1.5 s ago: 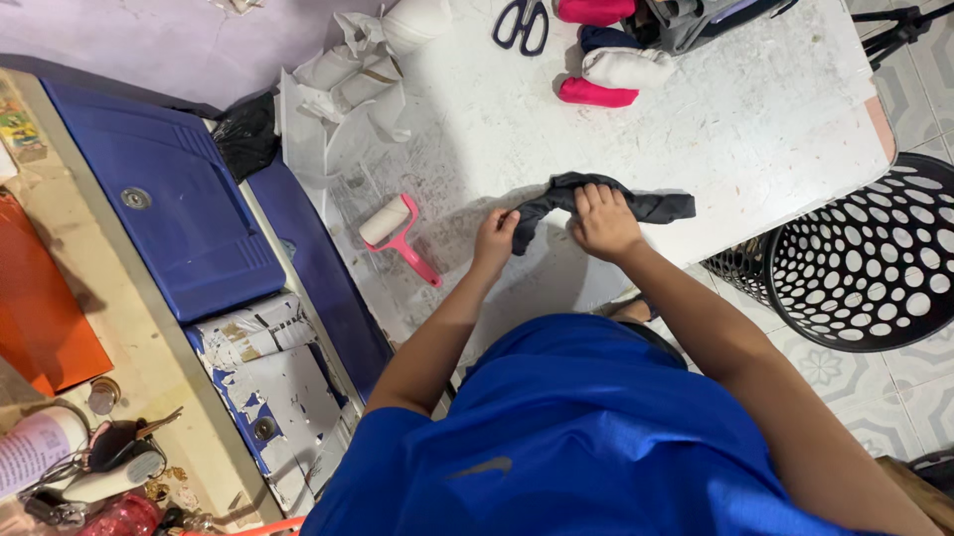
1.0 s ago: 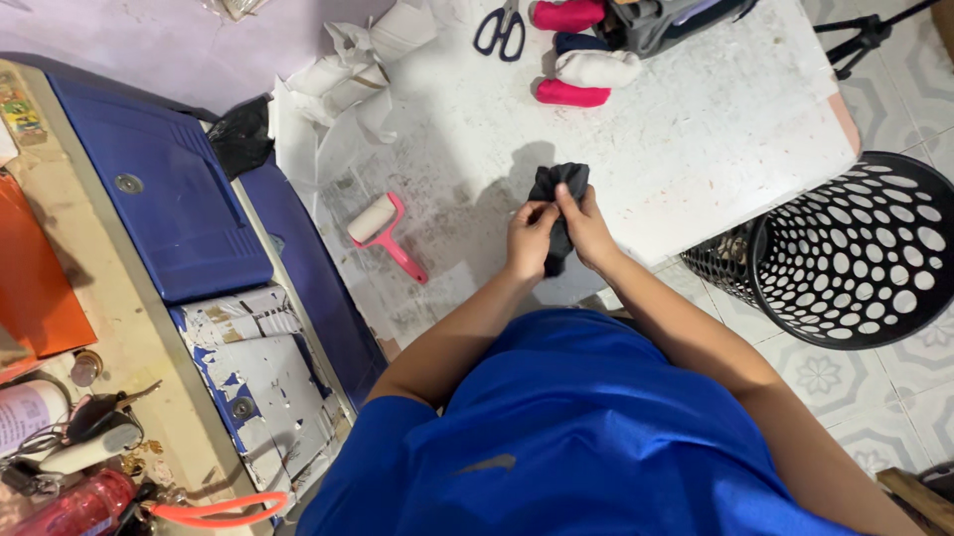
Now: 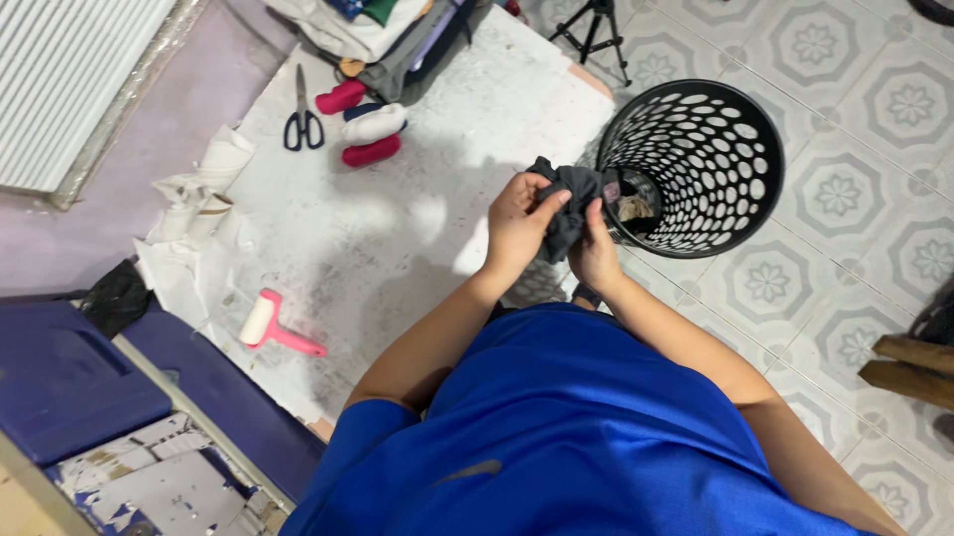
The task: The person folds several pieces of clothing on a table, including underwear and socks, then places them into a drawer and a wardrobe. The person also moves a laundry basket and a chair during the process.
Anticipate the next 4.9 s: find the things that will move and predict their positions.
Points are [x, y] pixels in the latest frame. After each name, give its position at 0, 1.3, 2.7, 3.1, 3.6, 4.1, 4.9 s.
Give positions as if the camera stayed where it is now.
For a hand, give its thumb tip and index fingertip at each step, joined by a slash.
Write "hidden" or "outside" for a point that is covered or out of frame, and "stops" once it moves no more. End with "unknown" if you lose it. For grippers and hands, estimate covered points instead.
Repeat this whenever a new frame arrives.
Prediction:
dark gray underwear: [568, 201] [738, 177] [726, 187] [721, 183] [622, 227] [500, 192] [348, 123]
left hand: [563, 193]/[550, 187] [760, 205]/[740, 172] [715, 207]/[709, 176] [724, 218]/[719, 196] [614, 239]/[604, 222] [488, 230]/[478, 219] [338, 128]/[314, 102]
right hand: [596, 200]/[566, 188] [778, 196]/[744, 142] [756, 198]/[765, 166] [718, 174]/[722, 140] [630, 219]/[629, 196] [524, 173]/[518, 158] [395, 170]/[399, 149]

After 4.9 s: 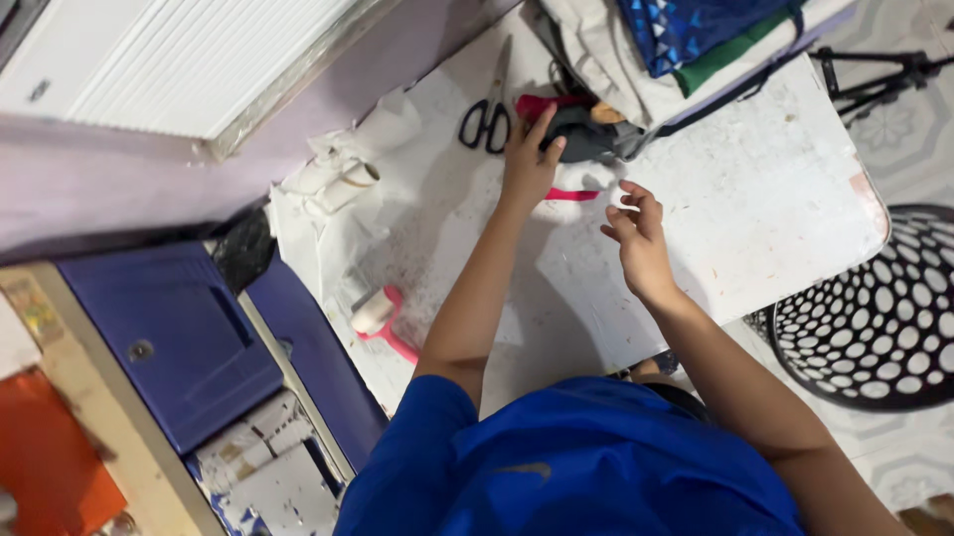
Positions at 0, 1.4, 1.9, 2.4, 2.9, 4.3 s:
dark gray underwear: [575, 136] hidden hidden hidden hidden [667, 71]
beige underwear: [780, 283] [780, 283] [780, 283] [794, 308] [899, 265] [718, 241]
pink underwear: hidden [775, 253] [770, 265] [765, 277] [909, 233] [710, 235]
bunch of black and gray garments: hidden outside outside outside [939, 290] [750, 191]
left hand: [559, 136]/[548, 100] [758, 278]/[753, 276] [753, 282]/[744, 262] [782, 307]/[775, 302] [873, 270]/[880, 263] [731, 210]/[725, 209]
right hand: [613, 211]/[623, 186] [887, 340]/[889, 326] [940, 349]/[940, 328] [929, 339]/[933, 321] [880, 335]/[935, 303] [734, 249]/[755, 205]

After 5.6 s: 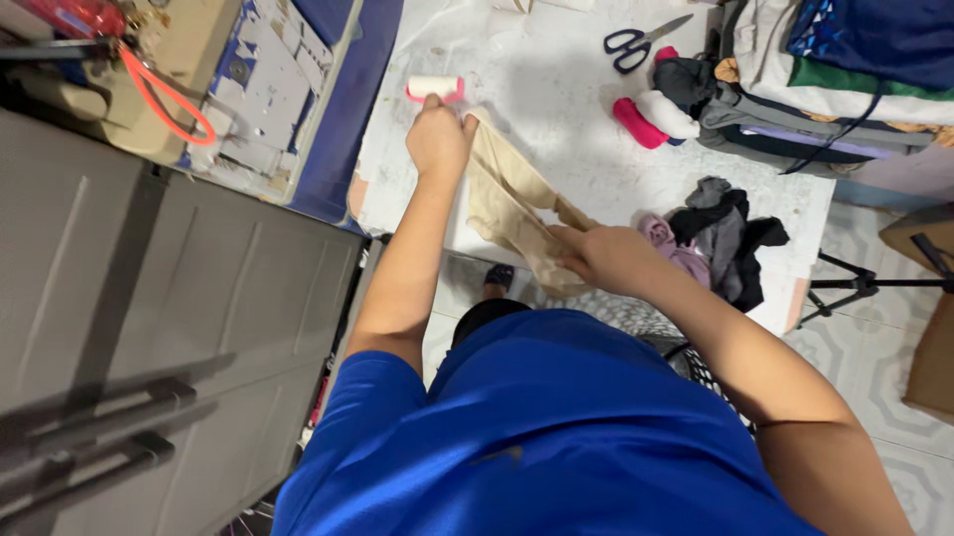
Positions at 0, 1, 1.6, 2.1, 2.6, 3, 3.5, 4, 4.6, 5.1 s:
beige underwear: [517, 208] [522, 166] [498, 136] [542, 94] [525, 189] [520, 186] [524, 177] [523, 176] [532, 172] [538, 164]
left hand: [469, 117]/[455, 122] [478, 98]/[464, 108] [456, 66]/[473, 67] [461, 43]/[455, 46] [449, 203]/[442, 204] [459, 205]/[460, 198] [469, 197]/[478, 191] [453, 204]/[470, 190] [466, 187]/[475, 177] [474, 142]/[477, 143]
right hand: [564, 266]/[556, 241] [584, 183]/[594, 181] [505, 183]/[519, 175] [621, 163]/[628, 150] [565, 256]/[568, 254] [547, 245]/[551, 231] [538, 227]/[540, 219] [540, 239]/[546, 217] [558, 233]/[565, 209] [613, 178]/[630, 185]

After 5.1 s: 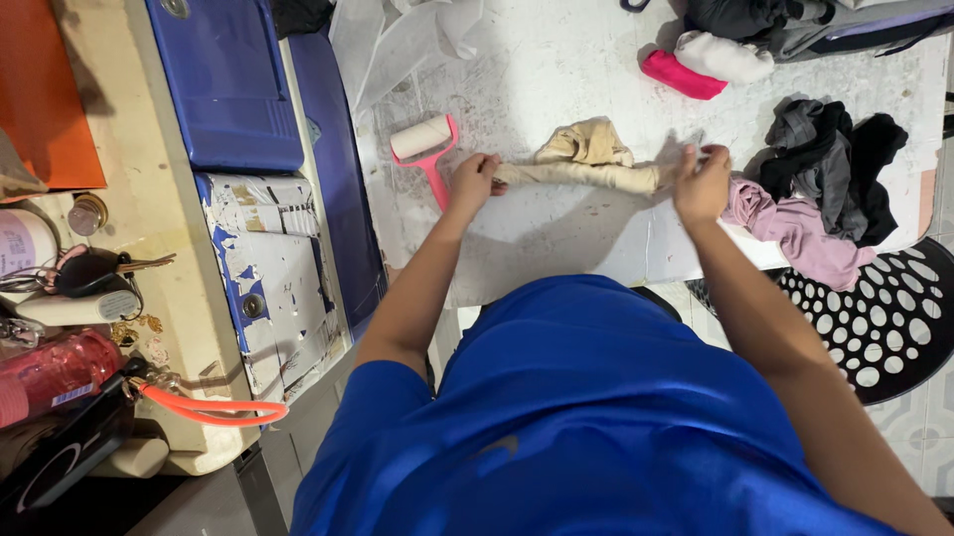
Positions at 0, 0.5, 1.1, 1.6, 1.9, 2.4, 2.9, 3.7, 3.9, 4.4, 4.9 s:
beige underwear: [584, 161] [585, 167] [581, 153] [654, 146] [626, 168] [596, 191] [584, 222] [510, 230] [541, 212] [692, 200] [674, 216]
left hand: [499, 161]/[500, 158] [517, 190]/[522, 173] [584, 192]/[571, 170] [609, 206]/[601, 183] [616, 185]/[608, 154] [581, 184]/[578, 163] [591, 227]/[554, 198] [503, 204]/[478, 189] [533, 184]/[521, 173] [655, 231]/[651, 219] [634, 230]/[647, 213]
right hand: [682, 149]/[703, 149] [577, 201]/[581, 170] [591, 140]/[574, 135] [664, 110]/[688, 97] [662, 166]/[630, 132] [634, 132]/[612, 133] [641, 151]/[570, 140] [530, 269]/[525, 203] [548, 239]/[553, 199] [699, 163]/[718, 149] [670, 197]/[687, 200]

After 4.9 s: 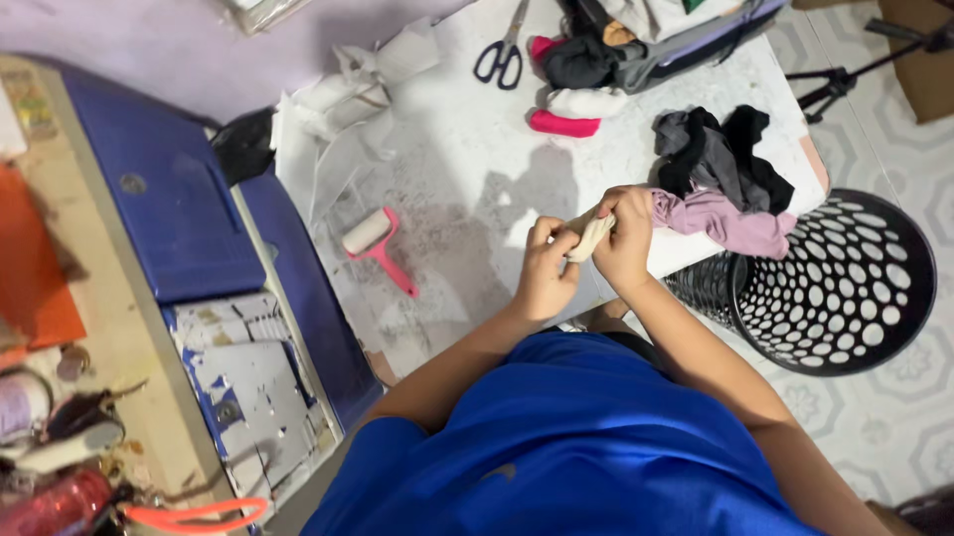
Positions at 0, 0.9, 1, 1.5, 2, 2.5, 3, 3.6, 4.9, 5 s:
beige underwear: [590, 235] [540, 222] [540, 222] [537, 93] [579, 65] stops
pink underwear: [721, 220] [721, 220] [721, 220] [721, 220] [721, 220] [725, 209] [657, 218] [558, 284] [515, 227] [507, 223]
left hand: [573, 256]/[575, 239] [541, 240]/[532, 208] [543, 237]/[533, 202] [530, 97]/[504, 77] [658, 206]/[655, 203] [652, 207]/[657, 199] [654, 221]/[660, 203] [538, 285]/[513, 236] [473, 332]/[502, 256] [408, 295]/[408, 246]
right hand: [594, 219]/[606, 217] [561, 207]/[577, 200] [561, 210]/[573, 200] [667, 208]/[693, 183] [704, 215]/[721, 170] [725, 189]/[722, 148] [618, 216]/[615, 184] [572, 231]/[571, 224] [542, 188]/[540, 124] [569, 188]/[557, 133]

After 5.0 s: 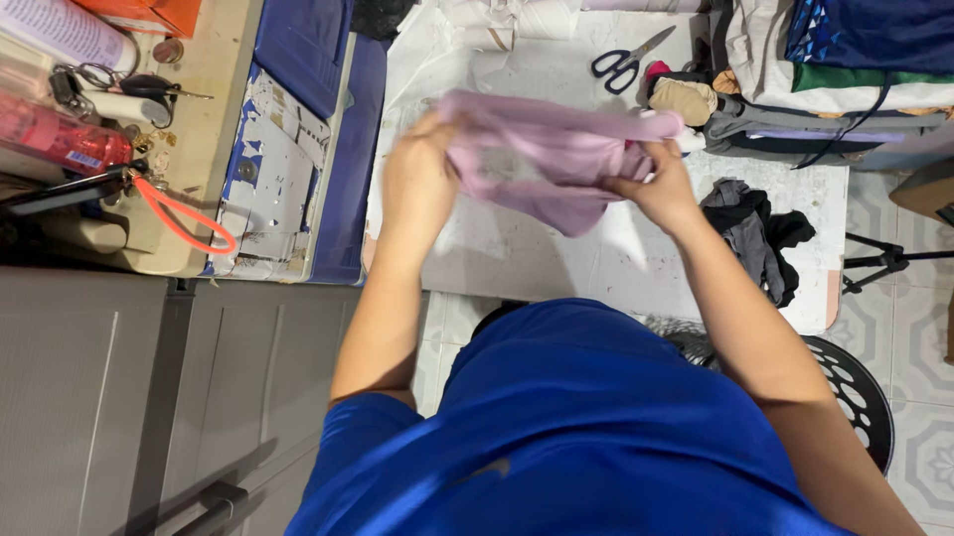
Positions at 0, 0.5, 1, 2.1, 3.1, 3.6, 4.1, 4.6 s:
pink underwear: [552, 156] [586, 166] [592, 212] [592, 222] [548, 214] [549, 238] [547, 232] [556, 231]
left hand: [445, 155]/[469, 116] [505, 187]/[534, 140] [505, 161]/[514, 122] [467, 197]/[464, 191] [451, 245]/[447, 244] [469, 241]/[459, 228] [477, 247]/[488, 241] [486, 236]/[500, 229]
right hand: [613, 186]/[631, 136] [636, 200]/[657, 150] [622, 202]/[616, 183] [712, 193]/[699, 197] [619, 291]/[625, 283] [610, 280]/[627, 272] [568, 283]/[573, 269] [576, 282]/[577, 267]

